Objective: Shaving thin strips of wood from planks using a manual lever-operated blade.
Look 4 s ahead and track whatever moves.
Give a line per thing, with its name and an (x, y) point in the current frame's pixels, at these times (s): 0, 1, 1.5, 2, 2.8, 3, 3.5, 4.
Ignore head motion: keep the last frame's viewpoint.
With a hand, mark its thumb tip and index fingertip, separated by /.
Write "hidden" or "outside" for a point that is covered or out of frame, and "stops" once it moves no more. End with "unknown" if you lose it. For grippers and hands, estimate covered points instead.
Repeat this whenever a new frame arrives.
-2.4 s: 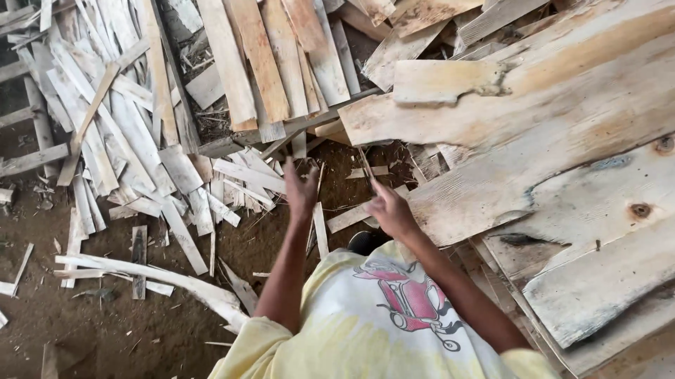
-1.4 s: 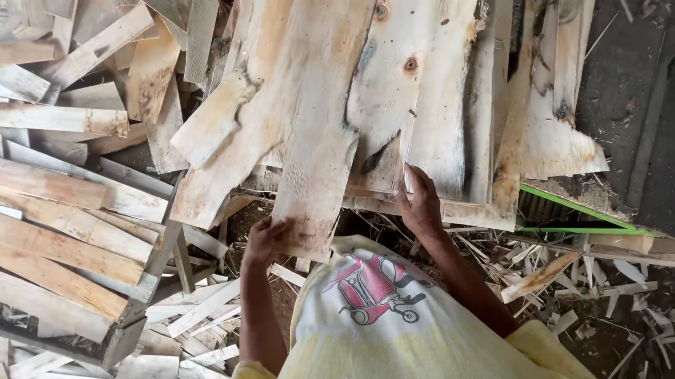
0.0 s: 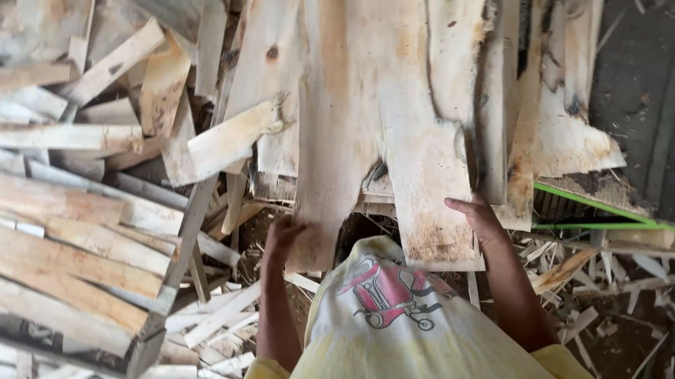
large forked pale veneer sheet: (364, 100) (468, 73) (552, 111) (532, 95) outside stops
narrow orange wood strip with dark end: (526, 111) (526, 111) (526, 111) (526, 111) (652, 87) (624, 155) (563, 162) (545, 169)
left hand: (306, 222)/(298, 227) (304, 179)/(311, 184) (355, 182)/(358, 186) (379, 206)/(374, 209) (586, 179)/(553, 163) (575, 173)/(559, 171) (592, 215)/(578, 208) (589, 217)/(575, 213)
right hand: (446, 201)/(450, 192) (457, 174)/(477, 168) (515, 177)/(514, 189) (532, 139)/(562, 122) (610, 210)/(604, 203) (622, 283)/(612, 275) (670, 317)/(643, 309) outside

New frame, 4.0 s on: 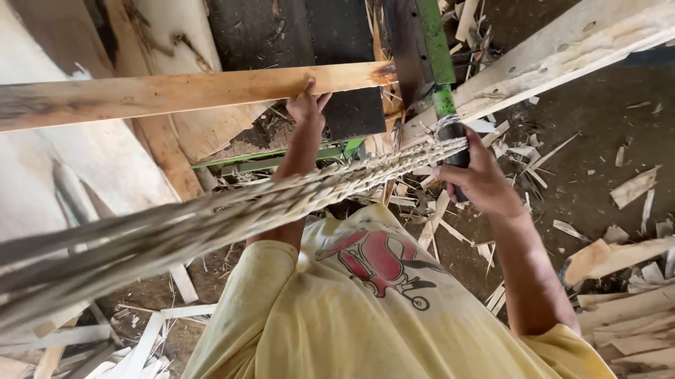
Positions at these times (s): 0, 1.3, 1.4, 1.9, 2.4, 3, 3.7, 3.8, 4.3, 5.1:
narrow orange wood strip with dark end: (190, 92) (185, 68) (196, 73) (248, 61) (342, 46) (356, 38) (356, 13) (355, 16) (354, 21) (352, 37)
green lever blade with black handle: (427, 47) (403, 12) (400, 11) (414, 8) (427, 27) (428, 21) (409, 14) (406, 17) (399, 23) (397, 42)
left hand: (311, 79)/(308, 81) (221, 76)/(198, 52) (187, 111)/(147, 89) (198, 131)/(190, 124) (329, 95)/(325, 80) (359, 124)/(345, 91) (347, 88)/(345, 58) (347, 85)/(346, 57) (348, 85)/(344, 56) (349, 82)/(337, 56)
right hand: (436, 167)/(443, 132) (425, 158)/(428, 138) (424, 159)/(428, 138) (424, 165)/(429, 146) (433, 162)/(436, 145) (432, 158)/(439, 131) (421, 161)/(442, 119) (421, 162)/(439, 120) (417, 162)/(435, 122) (415, 162)/(432, 121)

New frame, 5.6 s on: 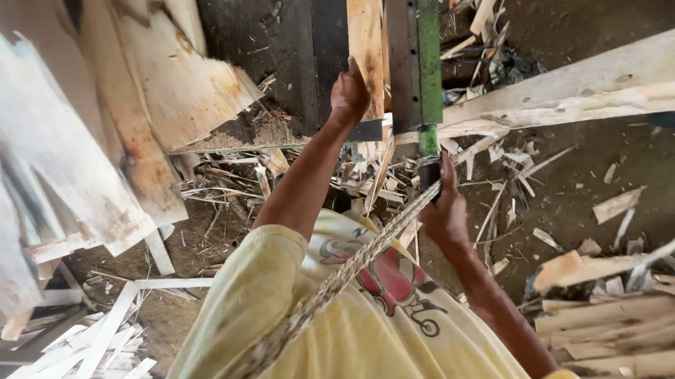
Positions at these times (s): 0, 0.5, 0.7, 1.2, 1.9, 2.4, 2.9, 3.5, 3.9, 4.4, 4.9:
narrow orange wood strip with dark end: (365, 42) (370, 30) (374, 37) (363, 57) (351, 98) (336, 94) (333, 85) (257, 55) (246, 38) (20, 128) hidden
green lever blade with black handle: (421, 63) (435, 48) (450, 64) (467, 99) (462, 152) stops
left hand: (359, 87)/(349, 61) (359, 90)/(354, 58) (366, 94)/(356, 60) (357, 122)/(355, 112) (353, 174)/(355, 169) (356, 169)/(356, 165) (345, 165)/(346, 161) (309, 146)/(309, 143) (307, 163)/(306, 157) (174, 239)/(178, 225) outside
right hand: (421, 191)/(439, 158) (407, 192)/(421, 169) (416, 200)/(425, 172) (418, 197)/(433, 171) (367, 160)/(364, 159) (390, 180)/(380, 186) (389, 209)/(393, 194) (388, 207)/(390, 202) (320, 199)/(316, 188) (229, 224)/(219, 213) outside

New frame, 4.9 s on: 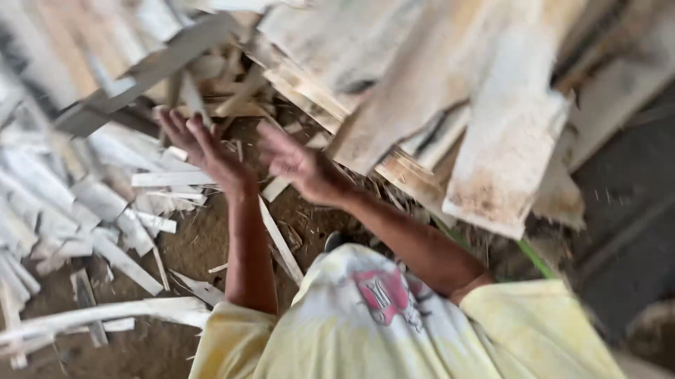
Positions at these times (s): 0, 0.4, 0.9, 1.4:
large forked pale veneer sheet: (475, 84) (475, 84) (480, 79) (497, 80)
left hand: (203, 128)/(174, 114) (339, 179)/(338, 173) (333, 144)/(335, 138) (366, 181)/(362, 177)
right hand: (281, 162)/(275, 127) (468, 206)/(496, 189) (503, 201)/(536, 187) (536, 198)/(547, 178)

